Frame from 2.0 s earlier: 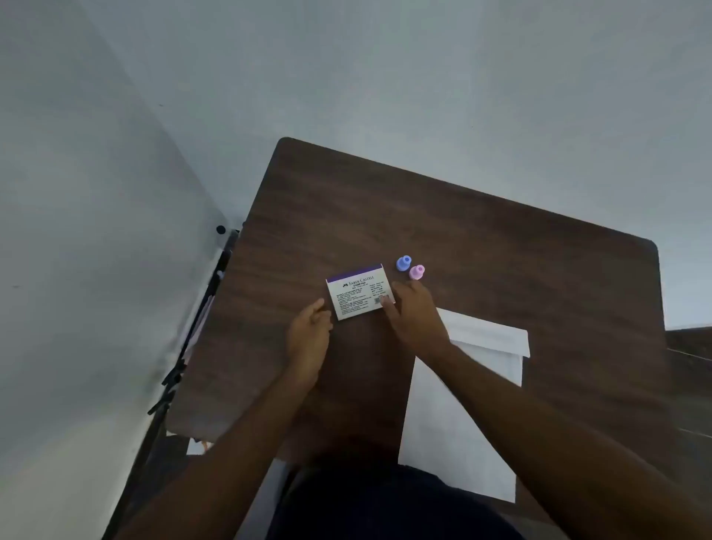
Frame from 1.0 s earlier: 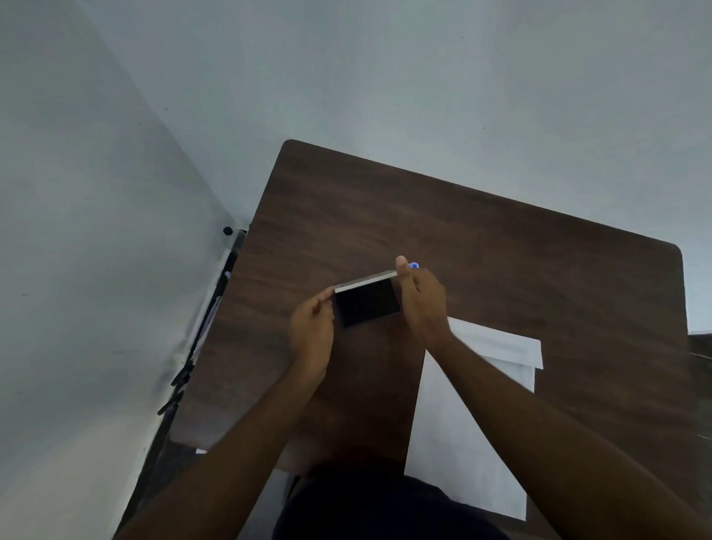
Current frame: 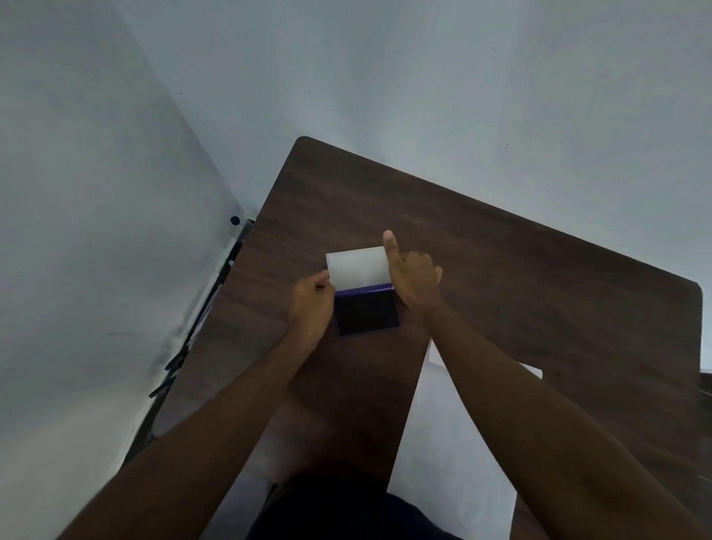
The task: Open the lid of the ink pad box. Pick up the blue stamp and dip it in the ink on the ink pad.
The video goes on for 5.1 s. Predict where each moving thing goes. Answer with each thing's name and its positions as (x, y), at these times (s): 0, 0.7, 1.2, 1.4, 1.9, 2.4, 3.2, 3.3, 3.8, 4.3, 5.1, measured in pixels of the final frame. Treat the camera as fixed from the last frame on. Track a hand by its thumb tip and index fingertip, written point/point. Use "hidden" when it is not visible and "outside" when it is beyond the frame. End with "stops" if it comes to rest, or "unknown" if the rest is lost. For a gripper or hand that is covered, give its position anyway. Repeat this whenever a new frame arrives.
small blue stamp: (416, 283) (416, 283) (417, 283) (418, 277) (409, 282) (401, 295) (379, 301) (377, 302) (371, 305) (371, 304) (391, 300)
round blue stamp cap: hidden hidden hidden hidden (399, 282) (392, 294) (317, 314) (310, 317) (311, 318) hidden hidden
left hand: (329, 286)/(332, 273) (334, 280)/(335, 261) (357, 290)/(363, 279) (360, 294)/(368, 284) (401, 282)/(395, 270) (391, 301)/(388, 283) (319, 322)/(321, 304) (312, 325)/(310, 308) (310, 326)/(303, 309) (361, 325)/(354, 295) (405, 321)/(383, 284)
right hand: (390, 235)/(388, 274) (442, 265)/(437, 274) (419, 280)/(421, 292) (420, 273)/(421, 289) (418, 282)/(414, 278) (405, 296)/(396, 294) (386, 302)/(377, 297) (383, 303)/(374, 299) (378, 307)/(367, 303) (378, 309)/(360, 299) (396, 301)/(369, 290)

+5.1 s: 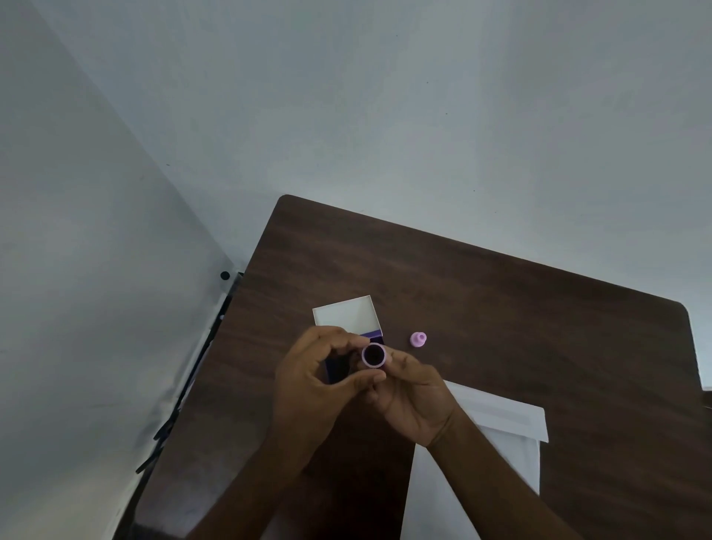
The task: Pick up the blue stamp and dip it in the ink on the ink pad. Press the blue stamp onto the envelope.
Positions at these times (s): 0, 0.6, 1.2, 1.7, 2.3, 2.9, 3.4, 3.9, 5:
small blue stamp: (374, 355) (371, 360) (359, 374) (348, 368) (342, 367) (342, 368) (419, 390) (452, 387) (441, 394)
left hand: (389, 377)/(364, 341) (378, 382)/(354, 347) (360, 392)/(348, 365) (346, 391)/(322, 334) (343, 385)/(321, 334) (344, 385)/(323, 335) (365, 411)/(361, 380) (441, 391)/(438, 374) (426, 398)/(415, 378)
right hand: (379, 356)/(353, 346) (376, 359)/(352, 349) (363, 373)/(351, 374) (343, 371)/(350, 365) (335, 378)/(345, 357) (335, 380)/(343, 362) (413, 393)/(422, 398) (447, 382)/(454, 389) (431, 392)/(445, 394)

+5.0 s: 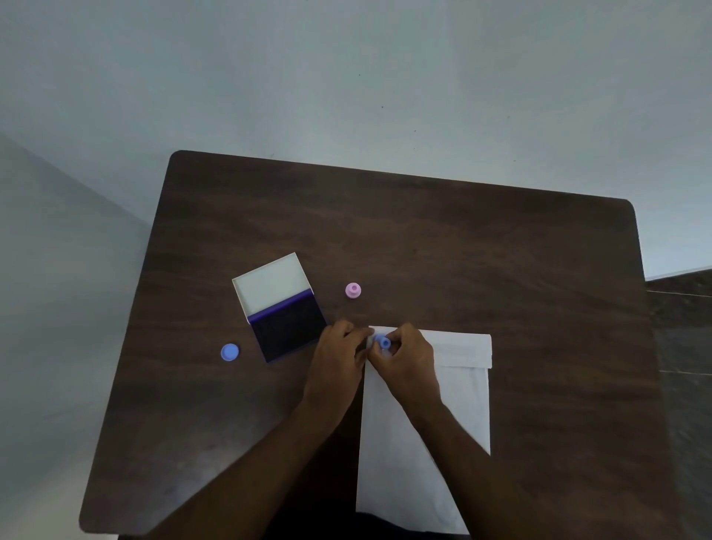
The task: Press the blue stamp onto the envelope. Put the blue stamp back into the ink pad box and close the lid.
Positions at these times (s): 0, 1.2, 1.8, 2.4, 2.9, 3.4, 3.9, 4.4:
small blue stamp: (383, 342) (380, 340) (379, 340) (416, 327) (423, 321) (347, 324) (262, 337) (269, 337)
left hand: (367, 349)/(356, 331) (364, 352)/(353, 334) (362, 344)/(347, 328) (372, 346)/(363, 322) (363, 344)/(351, 321) (300, 350)/(296, 334) (218, 374)/(214, 354) (237, 363)/(224, 348)
right hand: (372, 343)/(389, 341) (369, 341)/(386, 338) (367, 343)/(385, 339) (414, 325)/(412, 332) (422, 320)/(419, 324) (352, 322)/(347, 325) (263, 339)/(262, 339) (270, 338)/(268, 338)

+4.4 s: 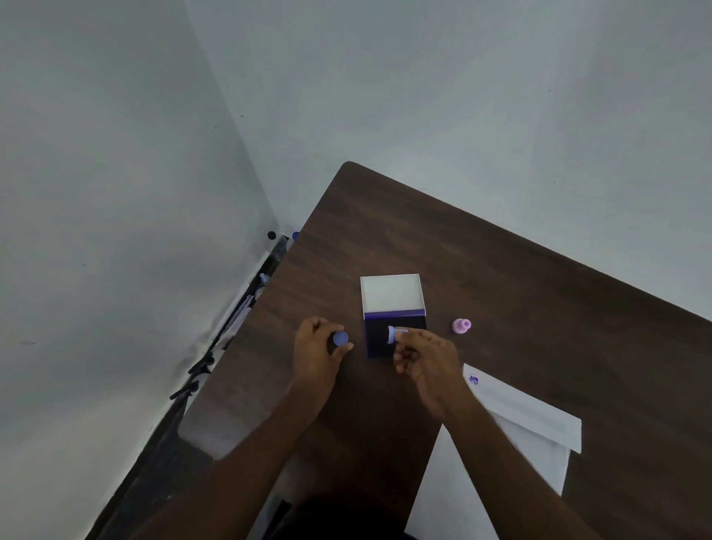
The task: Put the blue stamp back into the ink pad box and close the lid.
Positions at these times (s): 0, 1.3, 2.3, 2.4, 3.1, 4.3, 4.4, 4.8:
small blue stamp: (395, 334) (394, 335) (388, 333) (388, 333) (387, 334) (416, 312) (438, 302) (455, 302)
round blue stamp cap: (340, 338) (356, 330) (378, 333) (378, 334) (377, 336) (403, 312) (426, 303) hidden
left hand: (349, 346)/(342, 329) (361, 335)/(363, 313) (379, 345)/(376, 326) (379, 345)/(376, 326) (380, 347)/(377, 328) (389, 325)/(386, 313) (404, 323)/(400, 311) (441, 311)/(433, 302)
right hand: (397, 335)/(393, 335) (397, 335)/(393, 337) (391, 337)/(385, 333) (390, 338)/(385, 334) (389, 337)/(383, 334) (413, 311)/(416, 307) (435, 301)/(437, 303) (454, 297)/(458, 305)

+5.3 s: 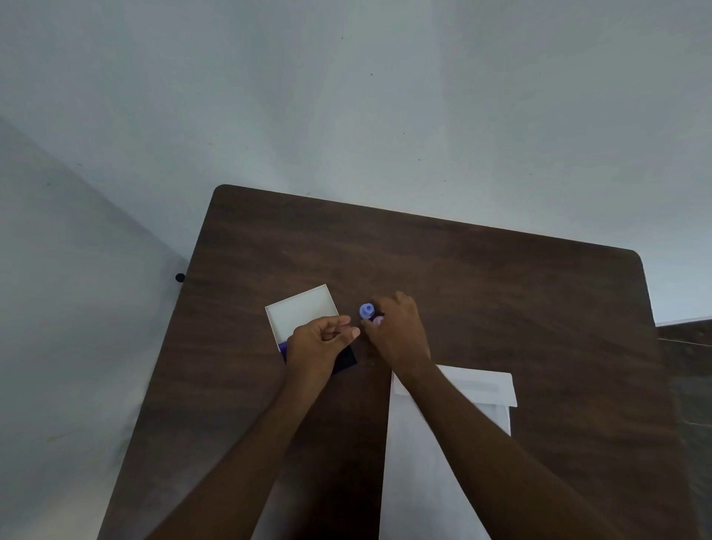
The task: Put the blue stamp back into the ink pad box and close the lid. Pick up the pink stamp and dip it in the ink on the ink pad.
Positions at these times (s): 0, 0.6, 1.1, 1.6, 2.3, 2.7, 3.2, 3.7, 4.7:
small pink stamp: (377, 321) (384, 322) (362, 332) (349, 342) (322, 350) (304, 359) (303, 361) (307, 355) (315, 355)
round pink stamp cap: hidden (375, 323) (355, 332) (340, 344) (266, 372) (253, 384) (253, 381) hidden hidden
left hand: (354, 327)/(345, 317) (349, 327)/(343, 317) (356, 335)/(353, 324) (342, 351)/(341, 334) (278, 378)/(266, 357) (263, 388)/(254, 371) (263, 390)/(253, 371) (278, 374)/(283, 342) (326, 369)/(307, 341)
right hand: (366, 314)/(372, 314) (377, 317)/(383, 322) (363, 327)/(360, 327) (351, 341)/(346, 338) (326, 351)/(323, 344) (309, 360)/(305, 354) (307, 362)/(302, 356) (314, 357)/(300, 353) (314, 355)/(289, 344)

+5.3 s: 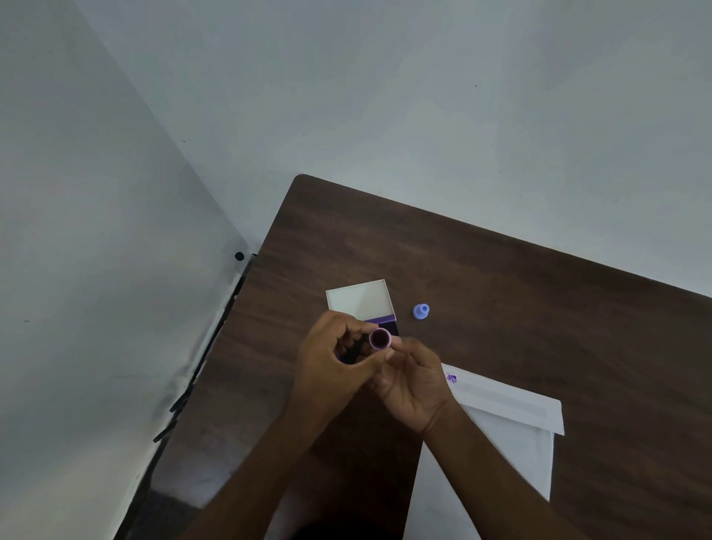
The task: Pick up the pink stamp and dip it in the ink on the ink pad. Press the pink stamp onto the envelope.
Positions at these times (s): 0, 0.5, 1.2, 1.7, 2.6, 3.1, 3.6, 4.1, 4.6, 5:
small pink stamp: (379, 338) (385, 342) (381, 345) (380, 343) (389, 346) (471, 377) (474, 382) (468, 383) stops
left hand: (387, 354)/(372, 329) (370, 366)/(350, 323) (373, 367)/(357, 318) (373, 366)/(356, 317) (369, 370)/(363, 329) (435, 378)/(434, 358) (455, 387)/(445, 359) (455, 382)/(443, 355) stops
right hand: (381, 337)/(365, 327) (384, 341)/(387, 344) (375, 347)/(382, 338) (376, 343)/(380, 340) (387, 348)/(388, 347) (462, 378)/(473, 381) (462, 381)/(477, 385) (456, 384)/(471, 385) stops

